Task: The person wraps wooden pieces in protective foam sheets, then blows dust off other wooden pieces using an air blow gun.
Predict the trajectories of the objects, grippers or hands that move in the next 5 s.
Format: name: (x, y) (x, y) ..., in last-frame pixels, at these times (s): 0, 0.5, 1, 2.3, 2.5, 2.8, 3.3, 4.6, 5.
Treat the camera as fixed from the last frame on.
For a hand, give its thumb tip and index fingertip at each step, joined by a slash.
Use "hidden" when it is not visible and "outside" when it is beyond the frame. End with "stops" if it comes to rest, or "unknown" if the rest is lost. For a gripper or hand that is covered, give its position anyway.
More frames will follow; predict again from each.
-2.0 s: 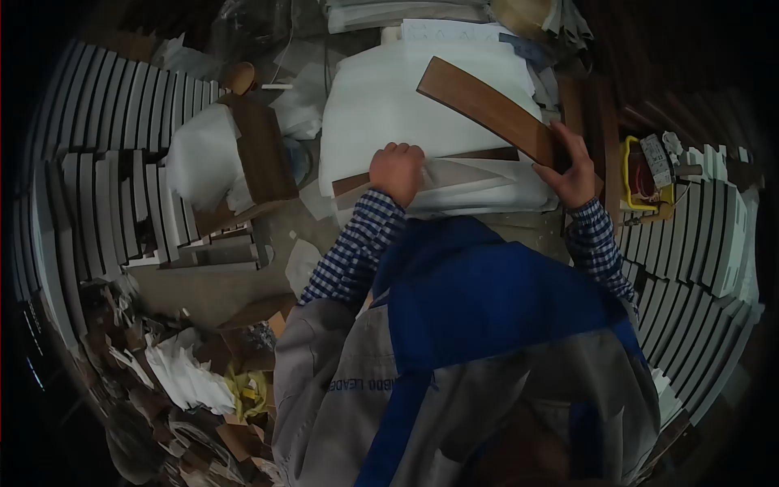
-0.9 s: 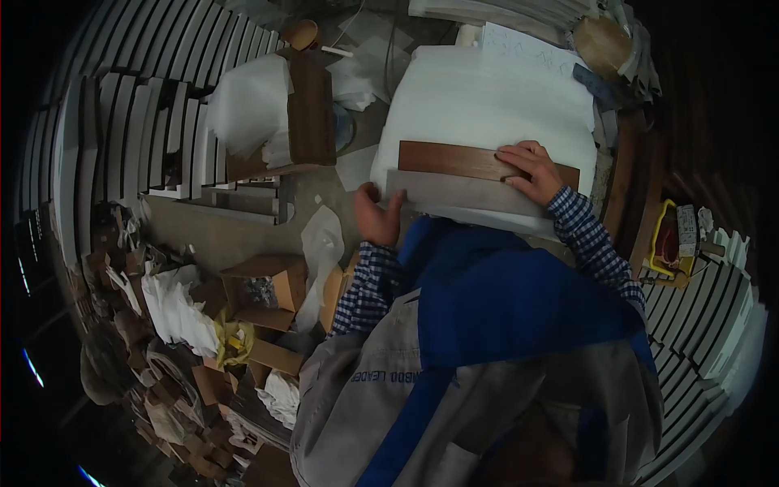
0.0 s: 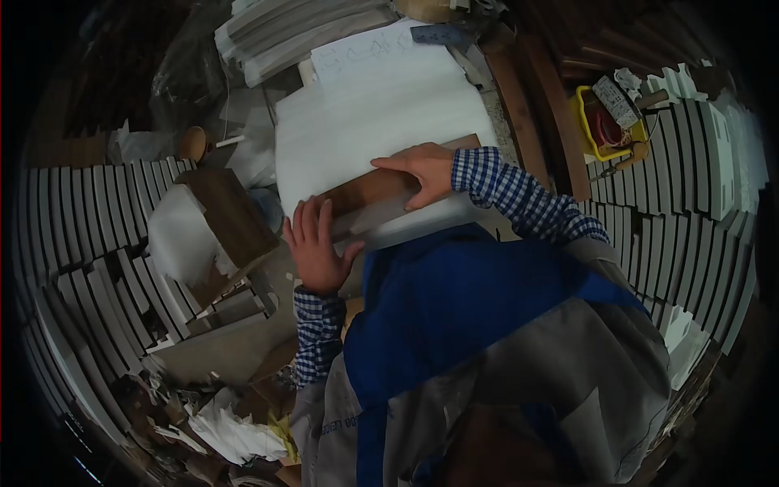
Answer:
brown wooden slat: (392, 179) (395, 168) (383, 164) (377, 187) (381, 182) (376, 183) (340, 149) (327, 46) (320, 35)
brown wooden slat: (389, 211) (392, 176) (375, 171) (379, 188) (390, 177) (386, 174) (319, 136) (318, 34) (322, 24)
white foam sheet: (383, 213) (388, 173) (373, 169) (377, 186) (382, 178) (380, 177) (338, 144) (325, 47) (320, 36)
left hand: (345, 229)/(318, 207) (345, 197)/(334, 173) (377, 233)/(372, 217) (351, 181)/(361, 162) (362, 177)/(370, 150) (358, 172)/(357, 150) (303, 139)/(305, 124) (256, 61)/(257, 76) (250, 74)/(245, 75)
right hand: (411, 209)/(374, 160) (398, 157)/(386, 134) (401, 170)/(382, 150) (400, 194)/(398, 173) (415, 119)/(404, 125) (410, 150)/(412, 149) (349, 160)/(335, 150) (322, 34)/(313, 22) (347, 37)/(344, 17)

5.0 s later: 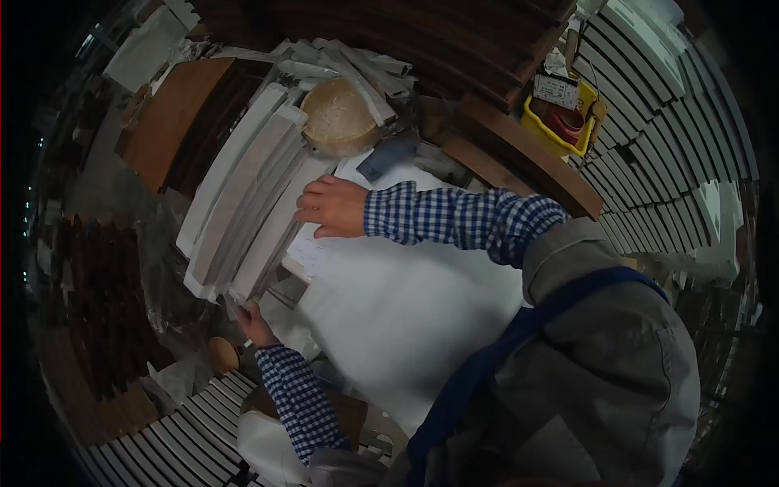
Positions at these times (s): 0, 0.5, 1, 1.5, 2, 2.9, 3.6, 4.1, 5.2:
brown wooden slat: (529, 149) (518, 146) (496, 202) (432, 307) (445, 304) (446, 316) (447, 306) (481, 280) (423, 312)
brown wooden slat: hidden (538, 156) (563, 225) (478, 367) (484, 344) (482, 356) (491, 354) hidden (455, 355)
white foam sheet: (408, 310) (408, 310) (408, 310) (462, 348) (474, 343) (477, 358) (472, 345) (435, 294) (442, 327)
left hand: (248, 302)/(241, 301) (472, 393)/(460, 376) (496, 364)/(493, 360) (506, 385)/(504, 382) (512, 389)/(510, 384) (499, 402)/(498, 397) (514, 363)/(511, 358) (411, 363)/(405, 363) (456, 377)/(406, 366)
right hand: (320, 234)/(301, 217) (552, 185)/(553, 144) (587, 249)/(540, 245) (495, 323)/(465, 328) (496, 313)/(464, 317) (490, 315)/(451, 331) (491, 308)/(455, 317) (550, 285)/(521, 274) (469, 311)/(434, 315)

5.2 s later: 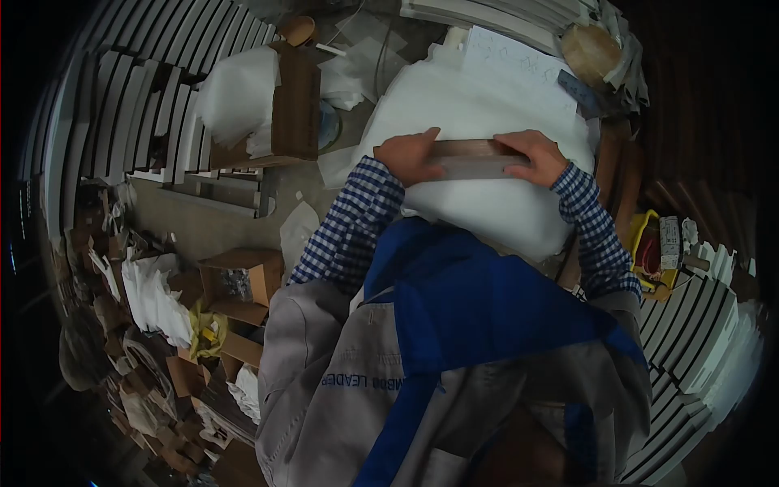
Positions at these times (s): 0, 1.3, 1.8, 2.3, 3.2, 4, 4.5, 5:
brown wooden slat: (469, 150) (457, 143) (464, 101) (467, 1) (491, 8) (494, 19) stops
brown wooden slat: (469, 167) (457, 144) (465, 98) outside (491, 7) hidden hidden hidden
white foam sheet: (469, 164) (452, 137) (460, 99) outside (486, 5) (484, 15) stops
brown wooden slat: hidden hidden hidden hidden (628, 179) (623, 205) (617, 190) (479, 152)
brown wooden slat: hidden hidden hidden hidden hidden (625, 206) (623, 196) (480, 160)
white foam sheet: hidden (479, 152) (479, 152) (479, 152) (479, 152) (479, 152) (479, 152) (463, 171)
left hand: (439, 181)/(434, 131) (443, 140)/(456, 126) (443, 94)/(456, 93) (451, 4)/(460, 8) outside/(474, 12) (457, 224)/(484, 202) (483, 253)/(498, 227) (454, 239)/(463, 230)
right hand: (510, 171)/(498, 138) (487, 116)/(491, 118) (470, 120)/(471, 90) (499, 19)/outside (506, 21)/(501, 4) (622, 232)/(638, 227) (631, 224)/(610, 191) (545, 188)/(539, 143)

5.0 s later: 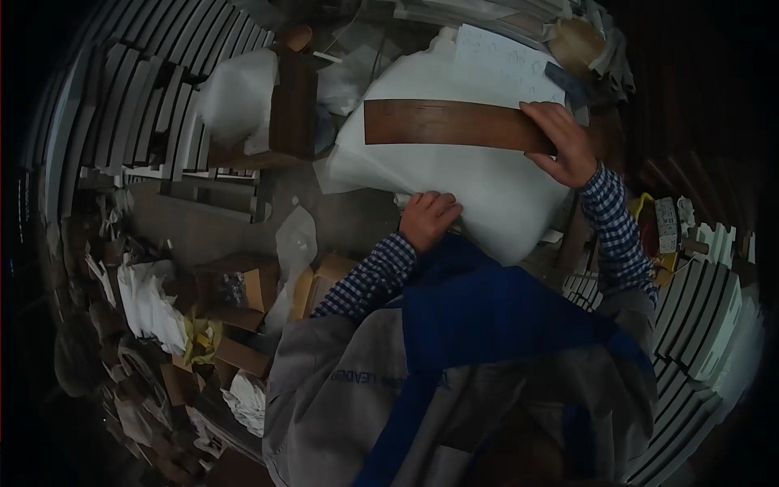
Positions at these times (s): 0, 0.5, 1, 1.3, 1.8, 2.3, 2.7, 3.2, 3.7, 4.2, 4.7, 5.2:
brown wooden slat: (469, 123) (467, 133) (470, 128) (470, 128) (470, 128) (468, 130) (488, 115) (567, 151) (478, 105) (469, 119) (471, 116) (467, 101)
brown wooden slat: (469, 127) (466, 136) (474, 132) (474, 132) (474, 132) (474, 132) (474, 132) (474, 132) (474, 132) (465, 143) (469, 119) (466, 105)
white foam sheet: (456, 158) (451, 161) (460, 158) (463, 167) (465, 164) (453, 149) (471, 145) (474, 149) (474, 130) (462, 151) (469, 121) (468, 106)
left hand: (448, 216)/(457, 206) (455, 223)/(457, 224) (451, 211)/(452, 212) (454, 213)/(454, 219) (468, 190)/(467, 183) (468, 189)/(467, 183) (474, 159)/(472, 154) (461, 90)/(449, 87) (446, 122)/(450, 108) (446, 162)/(447, 108) (448, 103)/(446, 96) (473, 156)/(479, 143)
right hand: (535, 153)/(524, 104) (499, 151)/(482, 115) (509, 241)/(501, 219) (512, 227)/(514, 220) (528, 183)/(528, 184) (483, 144)/(467, 108) (507, 130)/(502, 89) (587, 187)/(604, 149) (489, 119)/(475, 86) (476, 165)/(464, 107) (476, 115)/(476, 105) (485, 117)/(470, 86)

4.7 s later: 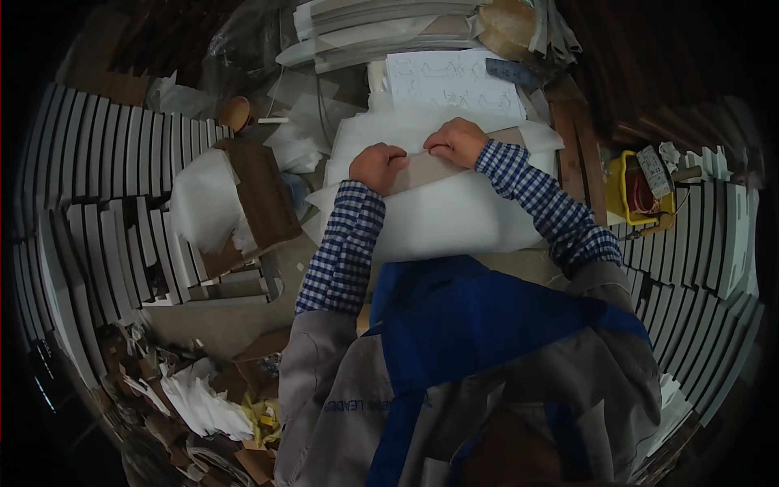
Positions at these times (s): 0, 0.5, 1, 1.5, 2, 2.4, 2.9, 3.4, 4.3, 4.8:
brown wooden slat: (432, 164) (424, 155) (413, 159) (394, 157) (370, 69) (376, 28) (383, 22) (390, 14) (409, 18) (409, 18)
brown wooden slat: (432, 169) (424, 160) (413, 163) (393, 159) (369, 71) (376, 30) (382, 25) (389, 17) hidden hidden
white foam sheet: (432, 166) (430, 157) (423, 159) (404, 160) (386, 78) (385, 35) (387, 31) (394, 23) (387, 27) (387, 27)
brown wooden slat: hidden hidden hidden hidden hidden hidden (576, 116) (576, 116) (599, 158) (579, 201)
brown wooden slat: hidden hidden hidden hidden hidden hidden (569, 167) (569, 167) (569, 167) (553, 200)
left hand: (406, 164)/(401, 155) (449, 216)/(450, 200) (405, 166)/(406, 149) (385, 153)/(386, 138) (335, 66)/(344, 63) (283, 108)/(291, 105) (284, 158)/(289, 155) (287, 37)/(286, 42) (334, 208)/(324, 188) (441, 259)/(448, 221)
right hand: (437, 165)/(433, 151) (447, 166)/(421, 142) (428, 172)/(413, 144) (415, 178)/(402, 133) (391, 82)/(355, 49) (387, 31)/(366, 15) (390, 26)/(386, 16) (433, 42)/(431, 20) (591, 207)/(608, 197) (571, 217)/(588, 202)

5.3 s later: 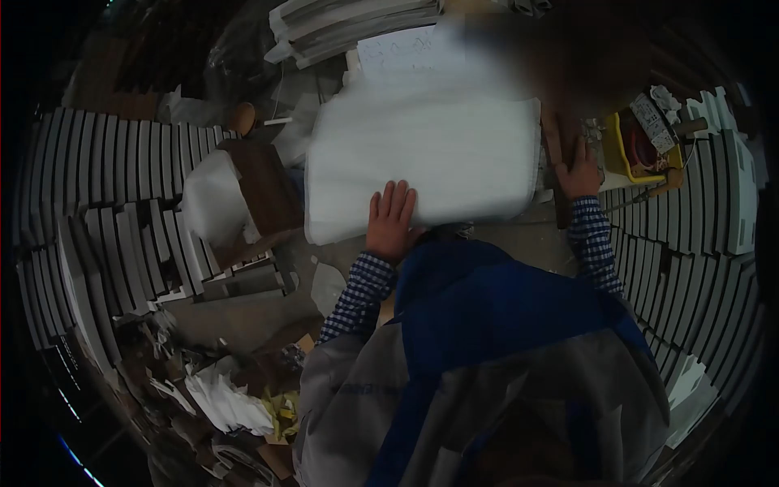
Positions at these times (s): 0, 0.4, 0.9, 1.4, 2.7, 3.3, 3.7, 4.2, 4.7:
brown wooden slat: (557, 140) (553, 136) (513, 125) (382, 187) (415, 162) (460, 99) (487, 158) (503, 131) (502, 169)
brown wooden slat: (557, 146) (549, 140) (545, 115) (428, 164) (412, 181) stops
white foam sheet: (420, 164) (420, 164) (414, 166) (419, 191) (426, 198) (426, 177) (421, 164) (420, 184) (426, 183)
left hand: (418, 229)/(413, 190) (403, 232)/(395, 223) (443, 227)/(445, 224) (442, 249)/(451, 240) (423, 225)/(431, 211) (378, 173)/(373, 157) (386, 155)/(372, 142) (397, 210)/(392, 203) (405, 209)/(408, 198)
right hand: (556, 161)/(578, 132) (550, 164)/(573, 134) (563, 159)/(572, 117) (442, 169)/(404, 145) (461, 167)/(430, 136) (516, 140)/(520, 99) (540, 184)/(527, 145) (556, 174)/(554, 135) (552, 193)/(535, 161)

